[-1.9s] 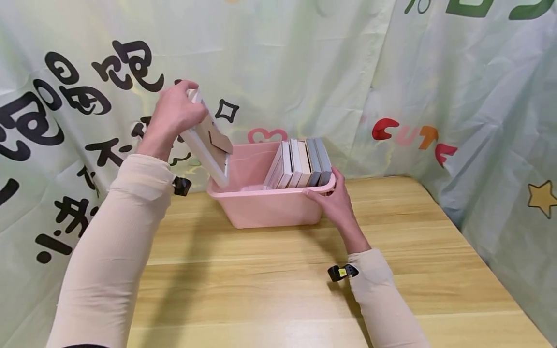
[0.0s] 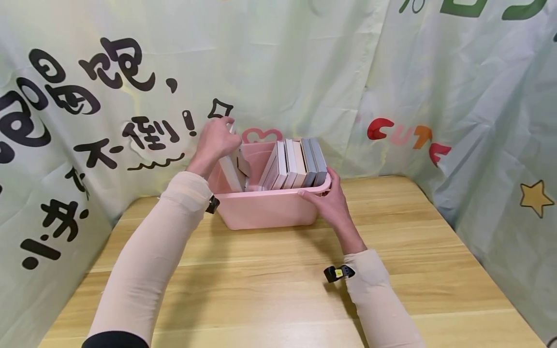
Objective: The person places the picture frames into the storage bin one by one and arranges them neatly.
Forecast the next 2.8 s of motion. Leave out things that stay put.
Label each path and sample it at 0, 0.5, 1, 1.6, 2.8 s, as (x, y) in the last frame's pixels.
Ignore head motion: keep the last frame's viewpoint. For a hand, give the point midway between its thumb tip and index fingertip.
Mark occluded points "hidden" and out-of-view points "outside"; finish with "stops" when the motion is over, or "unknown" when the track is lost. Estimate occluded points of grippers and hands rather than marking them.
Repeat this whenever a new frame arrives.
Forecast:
white picture frame: (233, 162) (238, 167) (244, 170) (250, 174) (261, 177)
left hand: (237, 126) (243, 133) (251, 137) (257, 148) (282, 150)

